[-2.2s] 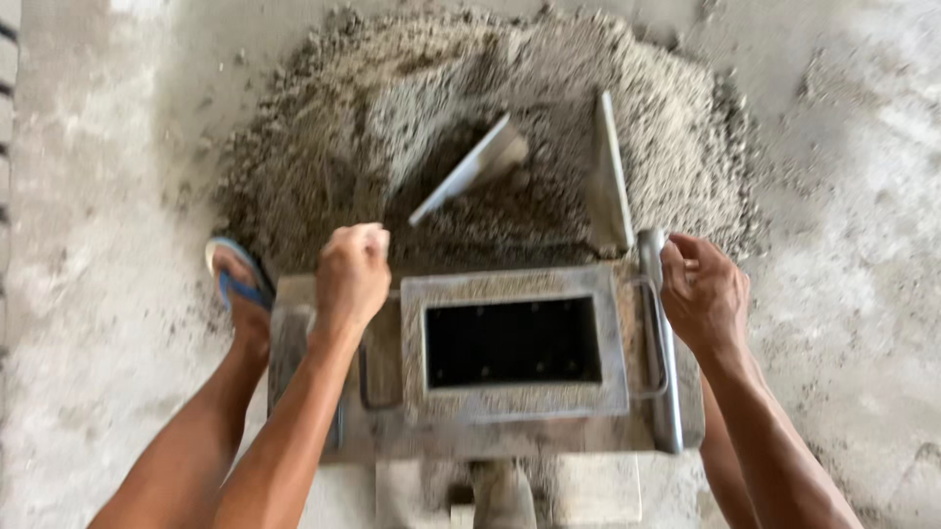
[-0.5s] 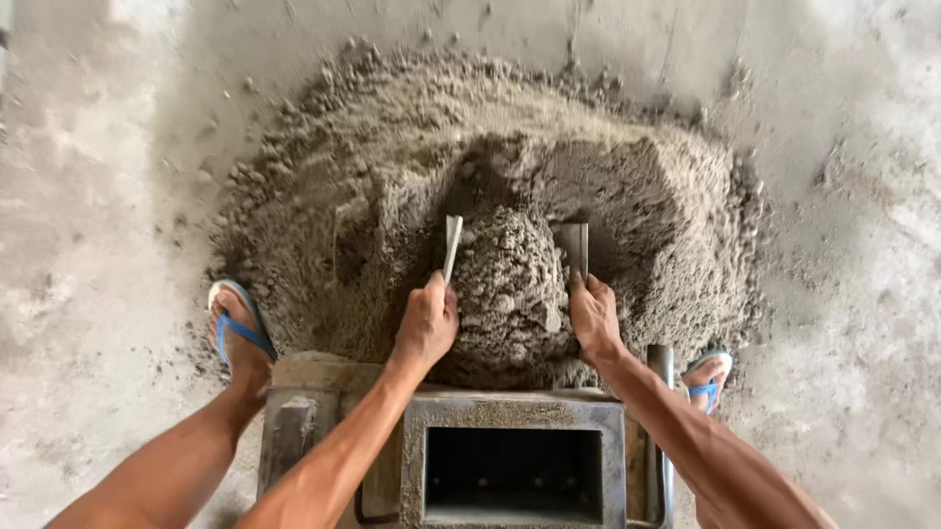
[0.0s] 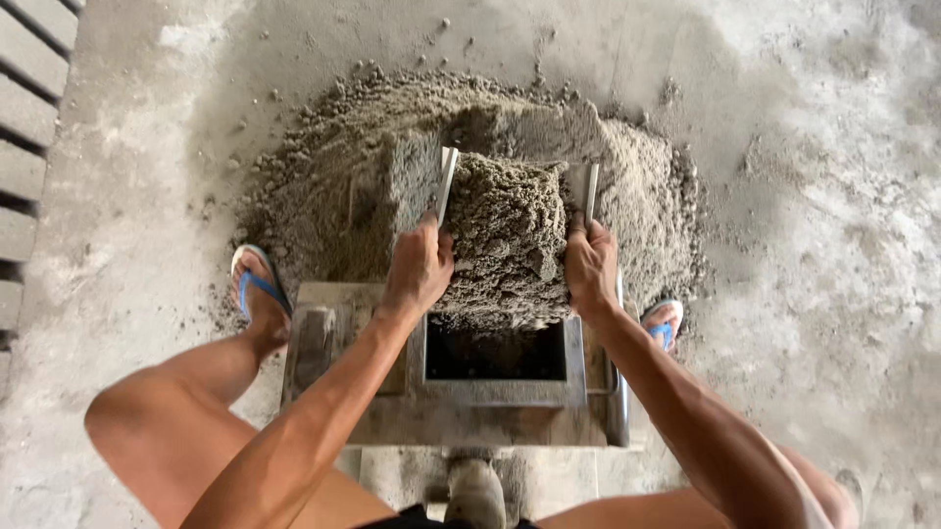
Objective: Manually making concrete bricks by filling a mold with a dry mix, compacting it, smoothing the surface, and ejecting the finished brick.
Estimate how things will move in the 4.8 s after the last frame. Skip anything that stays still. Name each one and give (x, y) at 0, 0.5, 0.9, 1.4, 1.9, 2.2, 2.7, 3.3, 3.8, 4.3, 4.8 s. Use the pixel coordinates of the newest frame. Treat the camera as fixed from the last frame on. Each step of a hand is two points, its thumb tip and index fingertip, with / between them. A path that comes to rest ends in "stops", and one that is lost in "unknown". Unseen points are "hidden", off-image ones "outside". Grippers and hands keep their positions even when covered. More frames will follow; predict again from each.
metal scraper plate: (444, 198) (486, 233) (489, 309) (467, 188) (440, 194) (413, 245) (449, 299) (506, 328) (444, 297) (451, 294) (378, 287)
metal scraper plate: (588, 203) (585, 246) (544, 417) (524, 243) (473, 240) (475, 259) (553, 300) (503, 368) (495, 339) (538, 376) (652, 322)
left hand: (443, 243)/(444, 234) (460, 260)/(458, 263) (458, 317)/(460, 321) (457, 222)/(450, 206) (424, 221)/(422, 213) (407, 284)/(396, 273) (443, 366)/(431, 342) (468, 338)/(492, 331) (438, 351)/(428, 324) (435, 341)/(440, 306) (366, 341)/(348, 299)
right hand: (584, 226)/(567, 247) (612, 259)/(599, 284) (575, 405)/(569, 418) (554, 249)/(561, 260) (483, 250)/(500, 259) (504, 269)/(512, 286) (588, 334)/(584, 333) (551, 365)/(541, 369) (538, 355)/(508, 344) (587, 407)/(587, 407) (666, 362)/(672, 386)

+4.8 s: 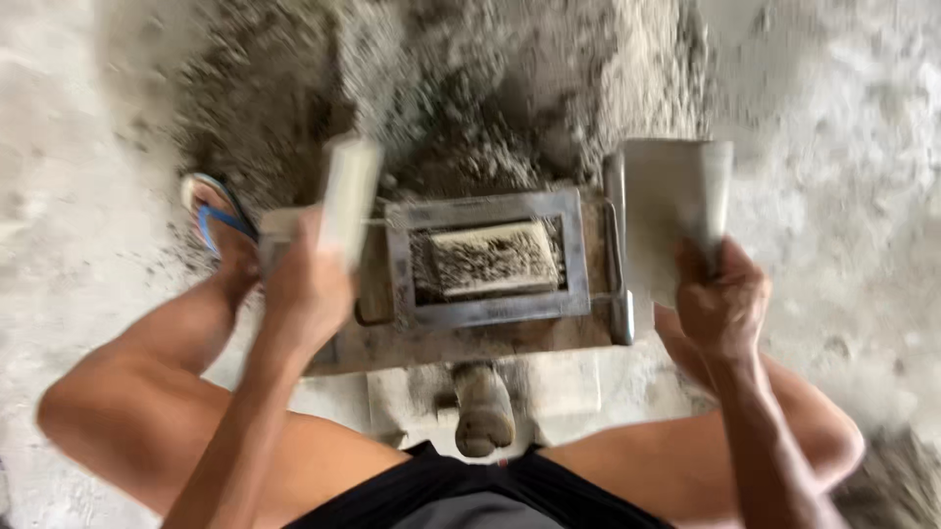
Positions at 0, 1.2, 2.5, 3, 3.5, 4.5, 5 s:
metal scraper plate: (347, 203) (452, 100) stops
metal scraper plate: (673, 209) (543, 96) stops
steel pipe: (619, 250) (619, 250) (619, 250) (619, 250) (619, 246) (668, 286) (570, 344)
light wooden tamper block: hidden hidden (257, 454) (51, 333) (503, 269) (506, 282) (481, 273)
left hand: (343, 268)/(313, 222) (354, 234)/(375, 251) (285, 436)/(258, 437) (107, 345)/(77, 297) (565, 299)/(536, 247) (558, 317)/(545, 249) (444, 332)/(436, 245)
right hand: (684, 253)/(691, 278) (617, 230)/(612, 219) (208, 448)/(201, 438) (429, 234)/(420, 198) (605, 242)/(624, 238) (659, 253)/(638, 257) (551, 341)/(569, 359)

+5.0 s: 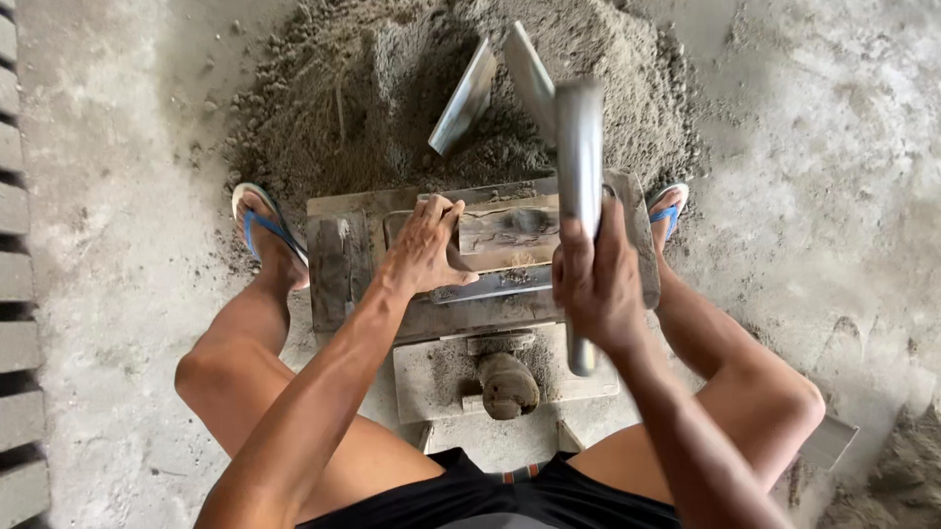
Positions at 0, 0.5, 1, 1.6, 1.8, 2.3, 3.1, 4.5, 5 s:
steel pipe: (579, 223) (567, 255) (547, 284) (554, 255) (543, 286) (578, 299) (600, 211) stops
light wooden tamper block: (500, 235) (499, 238) (502, 242) (490, 246) (489, 246) (489, 246) (506, 236) (290, 407) (290, 407)
left hand: (468, 290)/(460, 213) (471, 292)/(460, 214) (476, 289)/(463, 213) (470, 296)/(461, 219) (475, 293)/(460, 218) (491, 281)/(462, 208) (531, 260)/(527, 222) (365, 198)/(359, 169) (496, 264)/(485, 217)
right hand: (565, 248)/(579, 220) (546, 243)/(553, 261) (545, 246)/(531, 286) (543, 227)/(542, 264) (537, 239)/(527, 285) (573, 251)/(557, 297) (584, 241)/(566, 220) (417, 252)/(407, 227) (515, 234)/(500, 192)

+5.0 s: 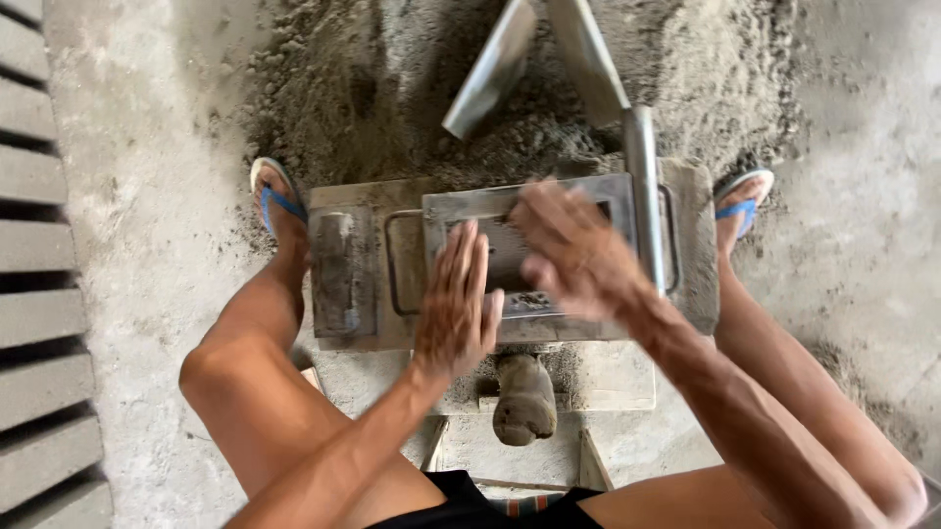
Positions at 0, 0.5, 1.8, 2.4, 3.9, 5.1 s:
flat gray metal scoop plate: hidden hidden (868, 492) outside (630, 239) (459, 277)
left hand: (499, 298)/(487, 244) (935, 316)/outside outside/(940, 410) (657, 236)/(658, 201) (473, 251)/(478, 208) (404, 261)/(406, 217)
right hand: (523, 268)/(508, 213) outside (841, 488)/(836, 509) (921, 403)/outside (627, 255)/(666, 213) (464, 293)/(499, 289)

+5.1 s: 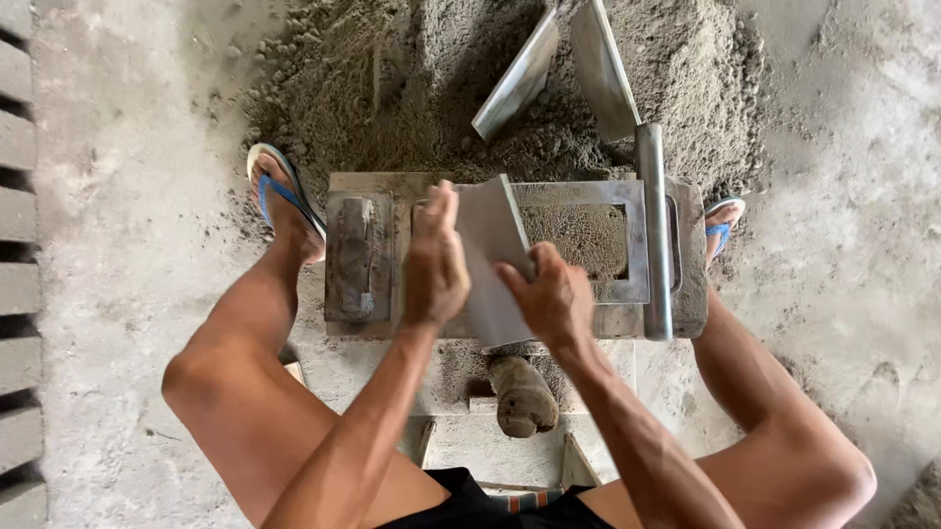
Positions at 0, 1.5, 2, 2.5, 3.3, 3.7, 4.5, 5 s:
steel pipe: (654, 232) (654, 232) (654, 232) (654, 232) (654, 232) (665, 237) (676, 318) (631, 297)
dark press plate with handle: (359, 257) (359, 257) (359, 257) (359, 257) (401, 244) (578, 246) (567, 248) (561, 253)
flat gray metal scoop plate: (494, 262) (903, 492) (840, 479) (873, 459) (873, 459) (873, 459) (873, 459) hidden
left hand: (449, 241)/(453, 199) outside (908, 409)/(915, 392) (630, 241)/(620, 231) (424, 244)/(385, 236) (607, 279)/(581, 236) (608, 281)/(583, 227) (544, 301)/(525, 216)
right hand: (496, 278)/(527, 277) (908, 518)/(923, 523) (838, 478)/(891, 481) (687, 284)/(693, 264) (724, 275)/(723, 275) (706, 264)/(689, 277) (713, 292)/(702, 288) (622, 266)/(610, 285)

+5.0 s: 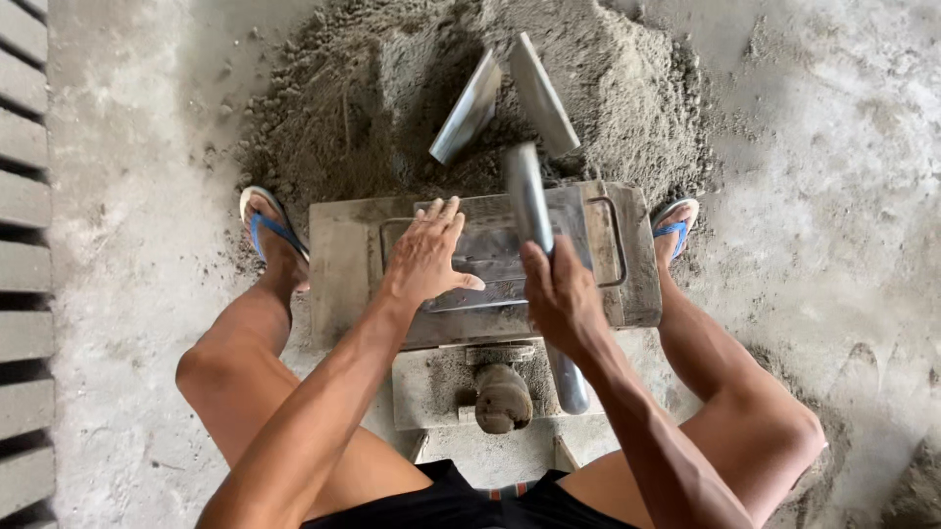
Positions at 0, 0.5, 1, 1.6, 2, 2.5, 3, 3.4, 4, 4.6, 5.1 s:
steel brick mold with handles: (503, 250) (503, 250) (503, 250) (503, 250) (503, 250) (504, 263) (503, 314) (497, 195) (526, 417) (511, 396) (530, 394)
steel pipe: (547, 279) (529, 294) (538, 296) (536, 300) (584, 305) (629, 244) stops
dark press plate with handle: (500, 253) (494, 247) (494, 250) (495, 248) (501, 253) (501, 253) (504, 313) (495, 189) (527, 429) (512, 465) (535, 400)
left hand: (485, 295)/(463, 222) (480, 300)/(463, 231) (483, 296)/(462, 227) (480, 295)/(464, 227) (475, 264)/(446, 219) (396, 226)/(392, 249) (392, 283)/(399, 302) (395, 152)/(401, 179) (413, 376)/(419, 398) (428, 381)/(427, 394) (549, 452)/(534, 394)
right hand: (529, 251)/(529, 271) (509, 261)/(506, 297) (514, 252)/(512, 291) (515, 260)/(513, 299) (572, 256)/(560, 301) (629, 246)/(640, 239) (596, 249)/(591, 244) (596, 163)/(594, 167) (657, 370)/(635, 382) (599, 377)/(598, 383) (609, 438)/(588, 404)

